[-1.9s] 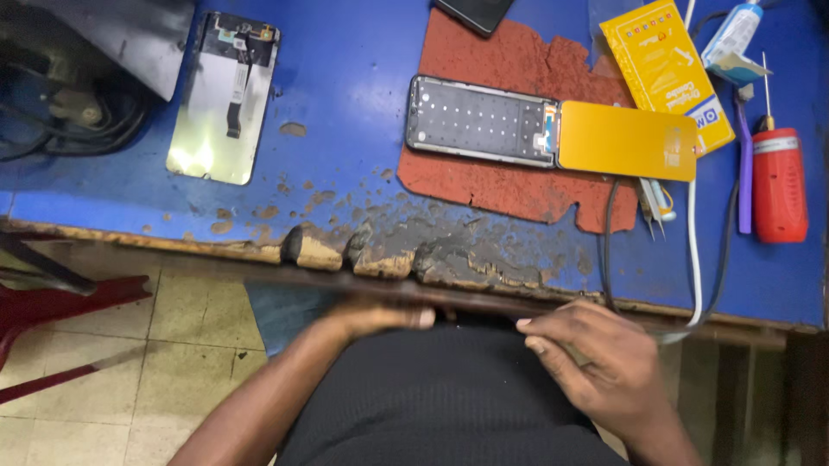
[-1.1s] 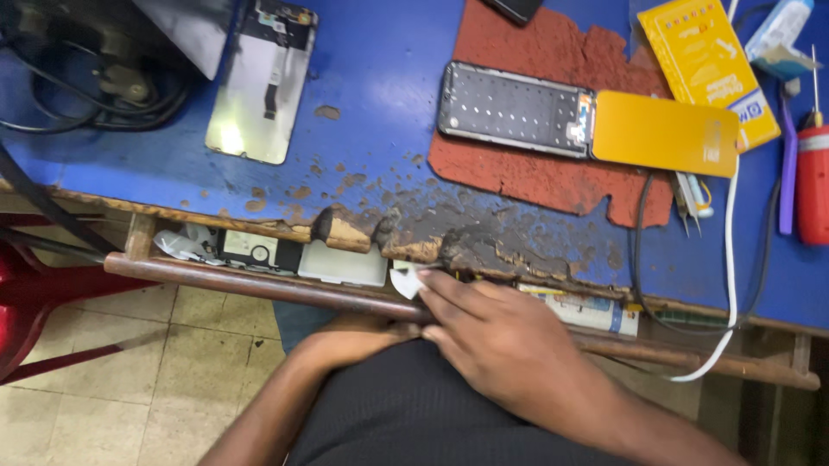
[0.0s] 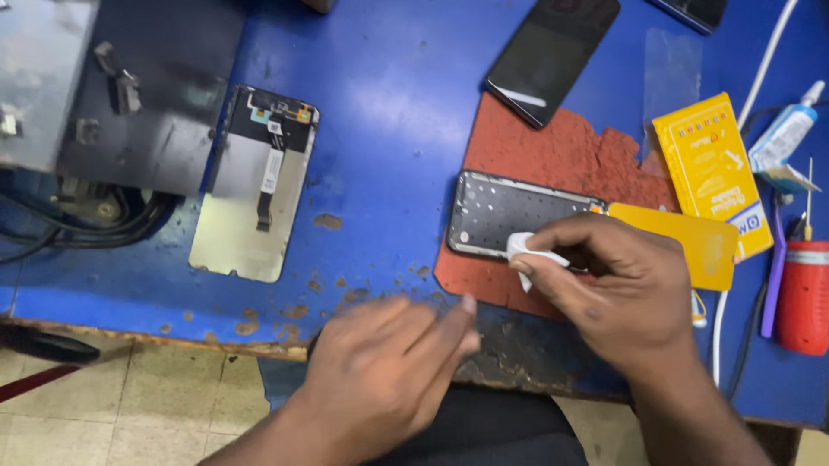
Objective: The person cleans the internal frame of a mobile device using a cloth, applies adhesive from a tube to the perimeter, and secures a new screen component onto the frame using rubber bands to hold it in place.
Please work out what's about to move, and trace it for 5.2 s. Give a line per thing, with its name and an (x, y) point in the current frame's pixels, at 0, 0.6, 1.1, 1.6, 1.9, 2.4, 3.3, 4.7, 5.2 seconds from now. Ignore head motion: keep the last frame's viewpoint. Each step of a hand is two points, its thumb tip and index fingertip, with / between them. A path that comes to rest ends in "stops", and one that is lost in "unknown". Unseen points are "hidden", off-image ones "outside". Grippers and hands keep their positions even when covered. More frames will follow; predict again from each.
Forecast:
white cleaning cloth: (531, 256) (477, 238) (479, 242) (475, 240) (477, 242) (470, 239) (615, 310) (576, 163) (619, 95)
new phone screen with yellow backing and printed film: (676, 246) (676, 246) (676, 246) (676, 246) (676, 246) (676, 246) (676, 246) (676, 246) (696, 237)
left hand: (471, 350)/(467, 312) (444, 302)/(460, 240) (444, 294)/(461, 231) (444, 295)/(457, 243) (446, 299)/(458, 247) (448, 299)/(459, 250) (462, 309)/(478, 269) (599, 154)/(616, 138) (605, 249)/(636, 173)
right hand: (529, 261)/(537, 247) (468, 231)/(469, 207) (476, 230)/(476, 212) (474, 234)/(470, 211) (474, 233)/(472, 215) (468, 237)/(466, 214) (608, 302)/(607, 290) (620, 363)/(651, 358) (583, 317)/(633, 220)

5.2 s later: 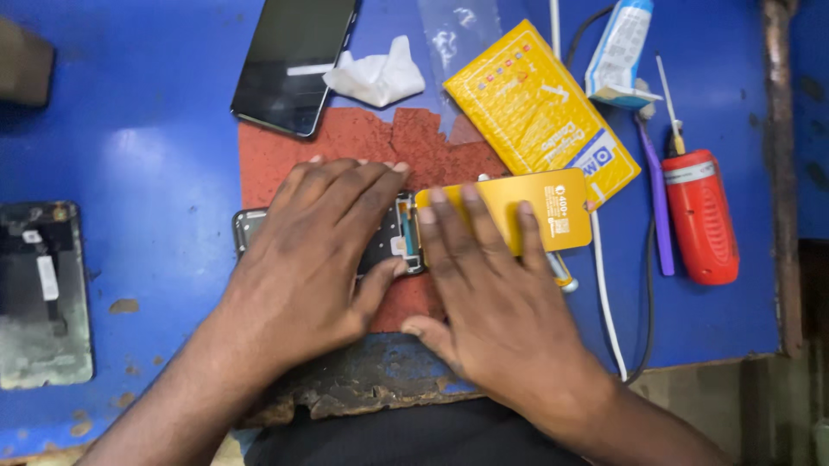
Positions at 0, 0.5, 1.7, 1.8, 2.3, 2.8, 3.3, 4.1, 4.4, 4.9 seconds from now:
phone body with cracked blue-purple back: (329, 239) (327, 238) (343, 261) (333, 255) (337, 243) (337, 241) (350, 239) (347, 247) (369, 190) (376, 208)
new phone screen with yellow backing and printed film: (504, 215) (498, 216) (349, 263) (327, 263) (317, 247) (319, 245) (329, 247) (327, 263) (351, 202) (356, 214)
left hand: (393, 259)/(398, 169) (395, 270)/(390, 182) (366, 338)/(262, 137) (334, 327)/(224, 151) (286, 309)/(220, 165) (289, 303)/(238, 168) (274, 277)/(211, 169) (241, 281)/(190, 209) (278, 178)/(266, 113) (285, 181)/(301, 142)
right hand: (409, 327)/(430, 213) (580, 246)/(641, 170) (483, 289)/(503, 229) (440, 297)/(445, 216) (403, 286)/(398, 196) (402, 283)/(403, 191) (400, 286)/(387, 242) (376, 271)/(366, 239) (374, 244)/(365, 186) (379, 256)/(367, 204)

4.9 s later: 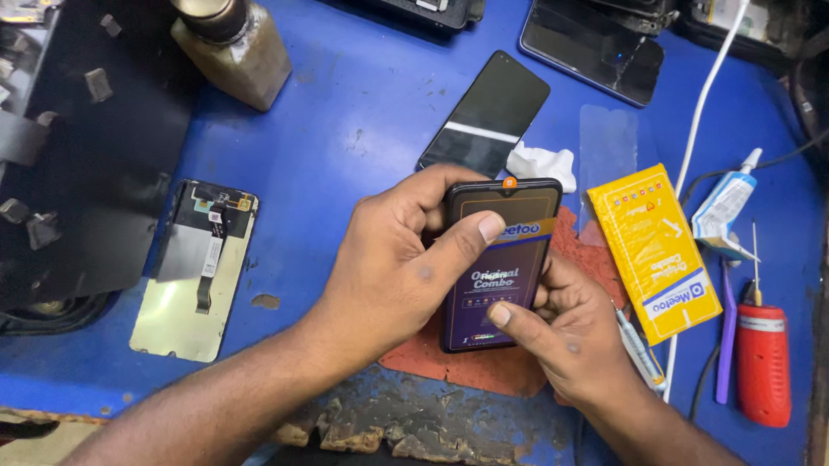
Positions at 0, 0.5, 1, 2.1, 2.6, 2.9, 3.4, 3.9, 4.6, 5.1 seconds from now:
phone body with cracked blue-purple back: (499, 267) (498, 269) (494, 267) (523, 255) (540, 267) (552, 273) (551, 278) (546, 282) (550, 267) (521, 262)
left hand: (492, 224)/(498, 198) (496, 231)/(496, 202) (488, 224)/(486, 191) (442, 228)/(473, 215) (467, 274)/(513, 253) (495, 289)/(529, 278) (490, 301)/(535, 283) (515, 319)/(537, 293) (509, 273)/(526, 167) (477, 210)/(482, 214)
right hand: (497, 309)/(493, 261) (500, 309)/(492, 262) (506, 306)/(495, 267) (564, 284)/(584, 256) (577, 299)/(599, 273) (576, 313)/(605, 293) (570, 319)/(586, 301) (563, 322)/(576, 294) (566, 340)/(581, 317) (534, 329)/(531, 310)

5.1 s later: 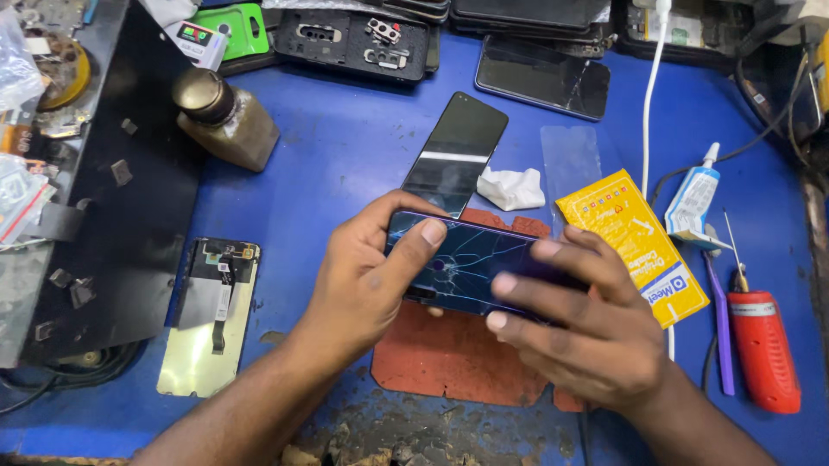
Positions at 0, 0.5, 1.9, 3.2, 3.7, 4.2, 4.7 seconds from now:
phone body with cracked blue-purple back: (484, 268) (507, 280) (491, 263) (516, 333) (515, 327) (529, 288) (470, 215)
new phone screen with yellow backing and printed film: hidden hidden hidden hidden hidden (529, 285) (470, 215)
left hand: (436, 228)/(446, 231) (458, 271)/(464, 253) (470, 263)/(466, 256) (504, 355)/(511, 309) (502, 351)/(504, 303) (454, 276)/(460, 205) (452, 244)/(464, 208)
right hand: (510, 329)/(499, 310) (558, 293)/(555, 264) (556, 273)/(552, 247) (521, 338)/(522, 303) (531, 333)/(535, 305) (554, 371)/(571, 322) (529, 324)/(520, 295)

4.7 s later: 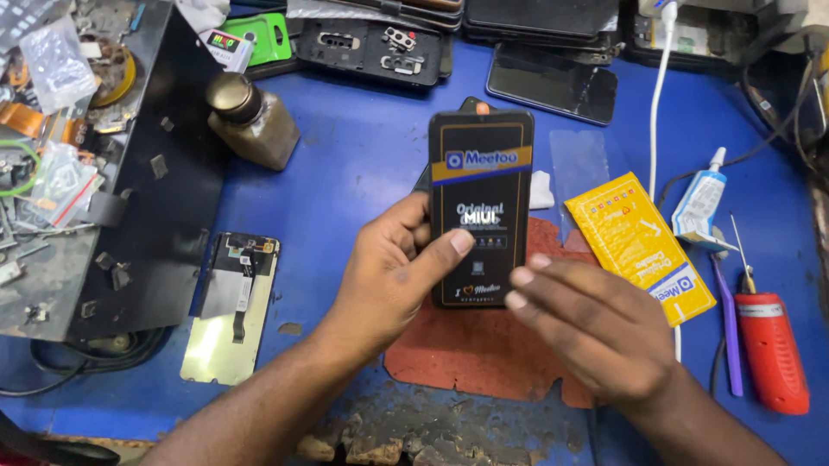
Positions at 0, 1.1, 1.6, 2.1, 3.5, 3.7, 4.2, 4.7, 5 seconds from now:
phone body with cracked blue-purple back: (479, 211) (477, 262) (473, 264) (559, 303) (527, 293) (527, 290) (534, 287) (537, 306) (531, 304)
new phone screen with yellow backing and printed film: (479, 211) (477, 262) (473, 265) (564, 309) hidden hidden (530, 293) (531, 320) (525, 316)
left hand: (462, 238)/(474, 205) (419, 210)/(518, 215) (426, 228)/(512, 258) (525, 317)/(541, 339) (498, 312)/(497, 294) (503, 313)/(501, 295) (522, 304)/(524, 281) (511, 306)/(514, 278) (507, 302)/(506, 273)
right hand: (537, 315)/(527, 286) (493, 319)/(478, 273) (547, 286)/(544, 262) (551, 318)/(542, 291) (564, 301)/(562, 270) (562, 299)/(559, 273) (581, 283)/(583, 253) (557, 316)/(557, 288) (555, 310)/(552, 280)

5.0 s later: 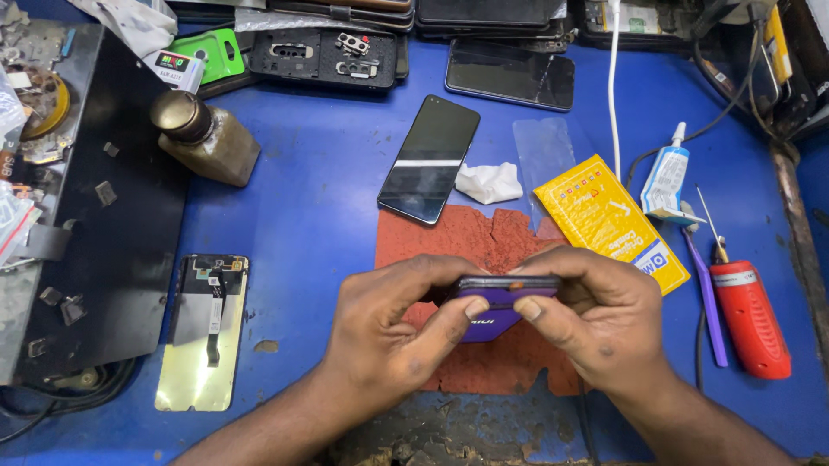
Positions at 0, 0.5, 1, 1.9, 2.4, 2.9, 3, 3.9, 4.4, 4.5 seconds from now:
phone body with cracked blue-purple back: (503, 302) (469, 266) (470, 274) (423, 242) (445, 257) (398, 234) (395, 233) (397, 233) (411, 238) (424, 244)
new phone screen with yellow backing and printed film: (497, 315) (469, 266) (470, 274) (423, 242) (445, 257) (398, 234) (395, 233) (397, 233) (411, 238) (424, 244)
left hand: (476, 302)/(473, 273) (429, 232)/(428, 223) (436, 237)/(439, 216) (350, 189)/(455, 180) (383, 204)/(478, 213) (316, 191)/(431, 177) (312, 191)/(427, 176) (311, 187)/(434, 175) (332, 196)/(444, 184) (351, 201)/(452, 190)
right hand: (528, 305)/(523, 276) (488, 299)/(475, 272) (494, 306)/(478, 281) (471, 349)/(461, 299) (499, 296)/(500, 229) (452, 344)/(427, 307) (451, 342)/(425, 309) (470, 322)/(450, 291) (443, 338)/(430, 281) (427, 347)/(414, 283)

